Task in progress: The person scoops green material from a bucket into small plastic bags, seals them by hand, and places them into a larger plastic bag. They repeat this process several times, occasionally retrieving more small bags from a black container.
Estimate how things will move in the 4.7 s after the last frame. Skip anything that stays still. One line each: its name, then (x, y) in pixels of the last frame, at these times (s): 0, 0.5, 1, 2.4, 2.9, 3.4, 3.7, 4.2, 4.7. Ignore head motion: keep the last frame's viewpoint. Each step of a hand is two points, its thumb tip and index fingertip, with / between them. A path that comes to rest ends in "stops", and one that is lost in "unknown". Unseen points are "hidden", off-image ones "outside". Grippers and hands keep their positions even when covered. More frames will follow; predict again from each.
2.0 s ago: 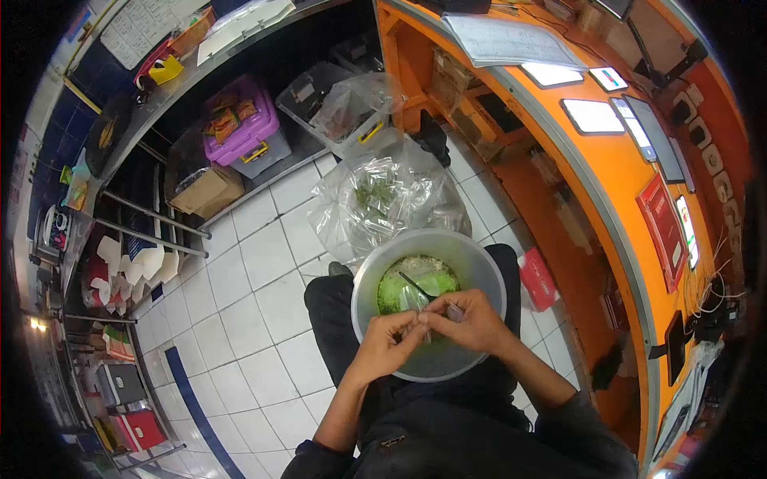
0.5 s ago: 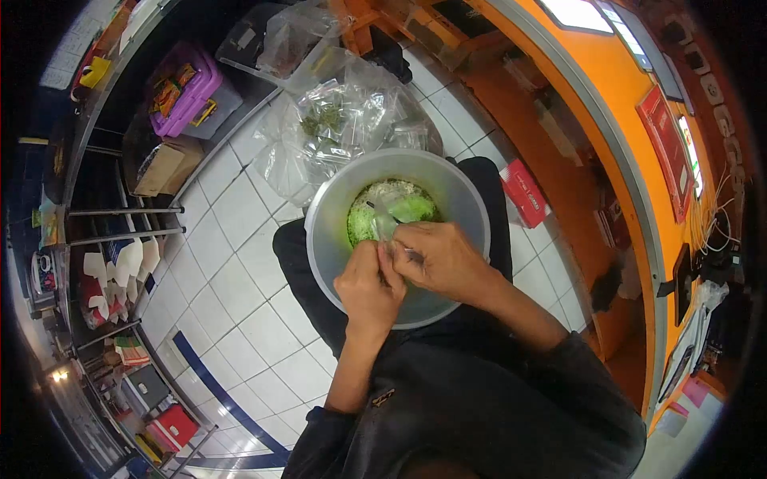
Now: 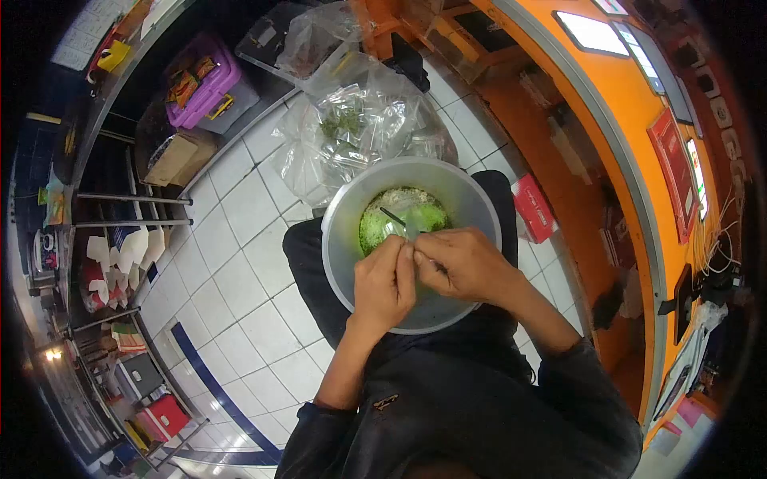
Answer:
small clear zip bag: (406, 230) (407, 227) (410, 225) (409, 224) (404, 231) (393, 290) (315, 286) (302, 293) (308, 294)
black plastic spoon: (397, 219) (397, 219) (397, 219) (397, 219) (397, 219) (397, 219) (397, 219) (400, 224) (392, 246)
left hand: (407, 243)/(407, 252) (415, 249)/(413, 255) (414, 253)/(406, 259) (411, 247)/(404, 256) (419, 254)/(407, 265) (418, 303)/(415, 246) (343, 294)/(316, 252) (325, 297)/(295, 259) (332, 298)/(300, 258)
right hand: (417, 261)/(425, 254) (418, 253)/(430, 248) (417, 251)/(429, 252) (424, 241)/(436, 245) (421, 248)/(419, 236) (410, 282)/(411, 274) (393, 221)/(396, 212) (399, 216)/(398, 207) (394, 249)/(393, 240)

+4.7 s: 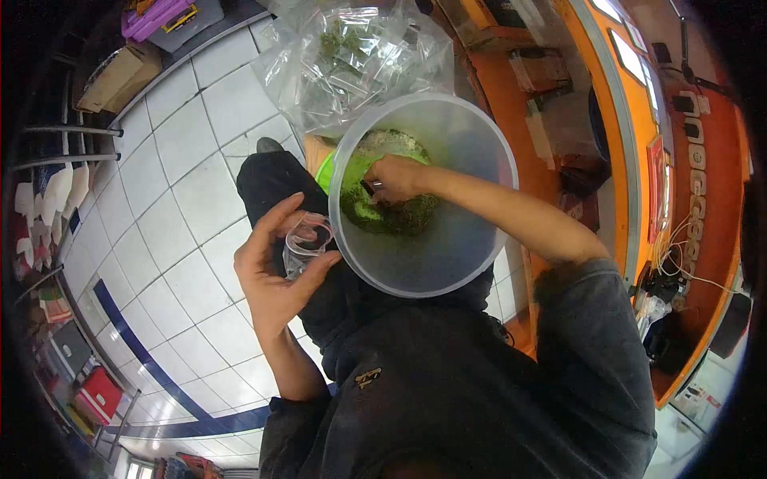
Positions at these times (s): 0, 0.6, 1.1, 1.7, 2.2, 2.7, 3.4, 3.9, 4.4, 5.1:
small clear zip bag: (306, 244) (353, 252) (447, 221) (452, 219) (450, 218) (450, 194) hidden hidden hidden hidden
small clear zip bag: hidden (459, 156) (548, 206) hidden hidden (511, 199) (494, 147) (474, 176) (467, 190) (448, 232)
black plastic spoon: (374, 192) (415, 176) (485, 186) (450, 174) (422, 164) stops
left hand: (338, 251)/(299, 192) (384, 262)/(347, 194) (454, 224)/(440, 174) (455, 218)/(443, 177) (444, 220)/(450, 208) (428, 187)/(435, 179) (443, 85)/(443, 52) (462, 180)/(462, 189) (454, 189)/(454, 190) (444, 224)/(437, 238)
right hand: (376, 195)/(375, 185) (429, 162)/(434, 167) (511, 192)/(510, 179) (489, 228)/(495, 206) (473, 221)/(474, 206) (478, 182)/(484, 169) (512, 127)/(471, 106) (491, 166)/(488, 137) (489, 184)/(491, 168) (457, 216)/(451, 211)

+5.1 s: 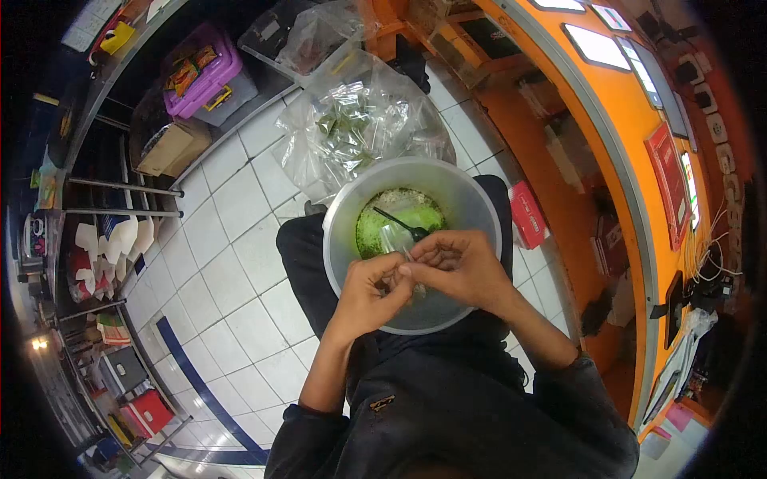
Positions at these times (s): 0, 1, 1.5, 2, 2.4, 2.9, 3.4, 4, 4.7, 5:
small clear zip bag: (411, 275) (401, 244) (402, 235) (401, 238) (396, 237) (398, 238) (398, 242) (407, 256) (304, 281) (294, 292)
left hand: (411, 269)/(408, 282) (409, 256)/(404, 268) (410, 247)/(407, 264) (404, 245)/(402, 259) (400, 248)/(406, 265) (404, 250)/(402, 266) (417, 246)/(405, 261) (405, 276)/(394, 266) (328, 283)/(305, 246) (312, 293)/(290, 260)
right hand: (410, 261)/(408, 258) (410, 250)/(420, 259) (411, 259)/(420, 257) (411, 259)/(423, 257) (409, 256)/(419, 256) (408, 258)/(422, 257) (420, 245)/(431, 241) (417, 253)/(412, 244) (394, 213)/(394, 208) (397, 208)/(394, 205)

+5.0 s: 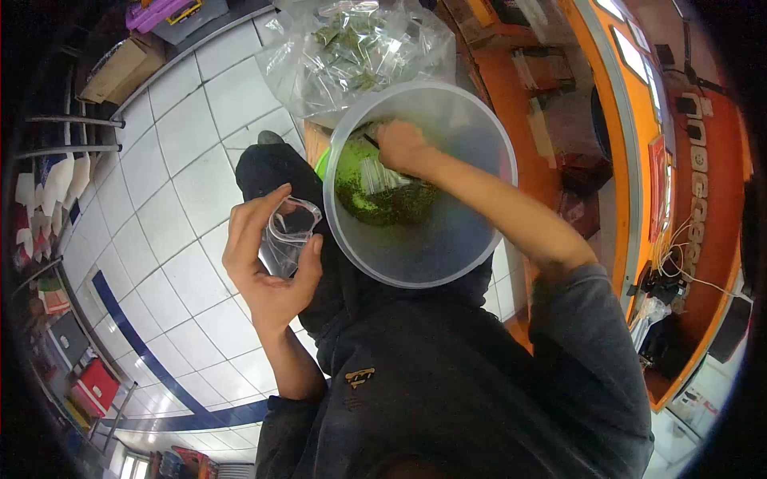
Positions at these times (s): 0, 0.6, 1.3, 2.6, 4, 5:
small clear zip bag: (288, 235) (288, 227) (310, 230) (438, 207) (462, 210) hidden
black plastic spoon: (381, 151) (398, 163) (395, 172) (496, 211) hidden hidden
left hand: (312, 236)/(288, 187) (311, 229)/(287, 183) (332, 238)/(308, 185) (444, 206)/(428, 174) (436, 204)/(437, 202) (302, 57)/(305, 16)
right hand: (388, 144)/(383, 140) (394, 173)/(391, 167) (395, 170)/(398, 170) (496, 220)/(492, 198) (490, 207)/(492, 201) (383, 210)/(390, 197)

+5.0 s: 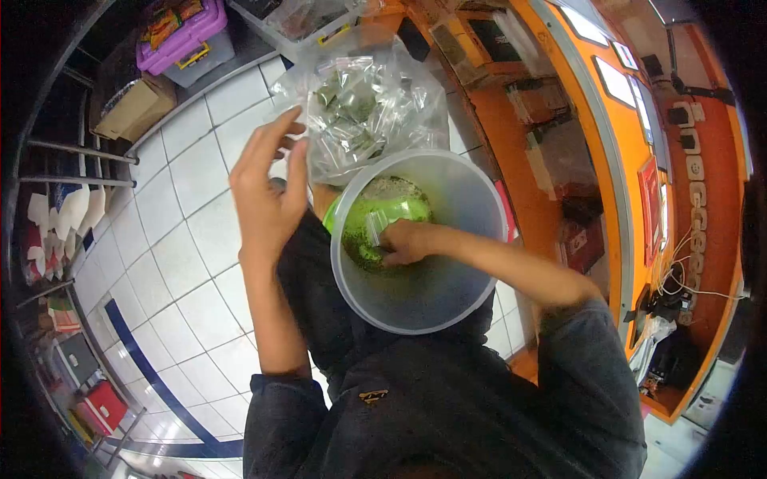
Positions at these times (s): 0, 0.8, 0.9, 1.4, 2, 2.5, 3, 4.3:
small clear zip bag: hidden (378, 226) (386, 226) (420, 254) (425, 268) (430, 281) (434, 261) (433, 254)
left hand: (303, 139)/(302, 102) (300, 211)/(305, 194) (313, 220)/(318, 203) (395, 257)/(390, 236) (428, 281)/(428, 258) (425, 266)/(422, 279) (429, 258)/(422, 274) (437, 265)/(438, 231)
right hand: (386, 260)/(392, 247) (380, 222)/(380, 208) (380, 217)/(381, 205) (415, 221)/(414, 217) (422, 256)/(420, 247) (440, 271)/(441, 271) (442, 275)/(449, 271) (432, 259)/(426, 261)

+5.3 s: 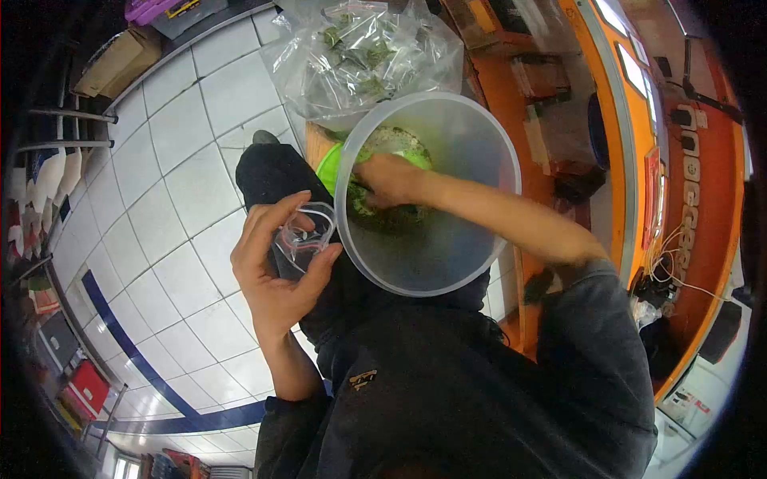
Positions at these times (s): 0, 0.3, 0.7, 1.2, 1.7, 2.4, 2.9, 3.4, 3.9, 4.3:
small clear zip bag: (302, 238) (307, 237) (323, 234) (371, 241) (455, 222) (438, 233) (455, 242) (468, 233) (436, 25) hidden
black plastic spoon: (358, 189) (356, 187) (393, 185) (460, 184) (504, 219) (477, 222) (463, 188) (478, 183) (495, 201) (491, 193)
left hand: (335, 245)/(305, 192) (337, 243)/(310, 192) (349, 243)/(327, 190) (386, 252)/(369, 196) (454, 229)/(454, 183) (452, 222)/(441, 198) (456, 237)/(459, 226) (446, 230)/(456, 222) (415, 23)/(411, 4) (455, 153)/(459, 147)
right hand: (374, 192)/(371, 182) (349, 188)/(341, 182) (396, 185)/(393, 178) (473, 172)/(465, 169) (516, 222)/(514, 204) (482, 219)/(478, 207) (475, 237)/(476, 225) (491, 226)/(493, 221) (491, 203)/(482, 176) (492, 214)/(486, 195)

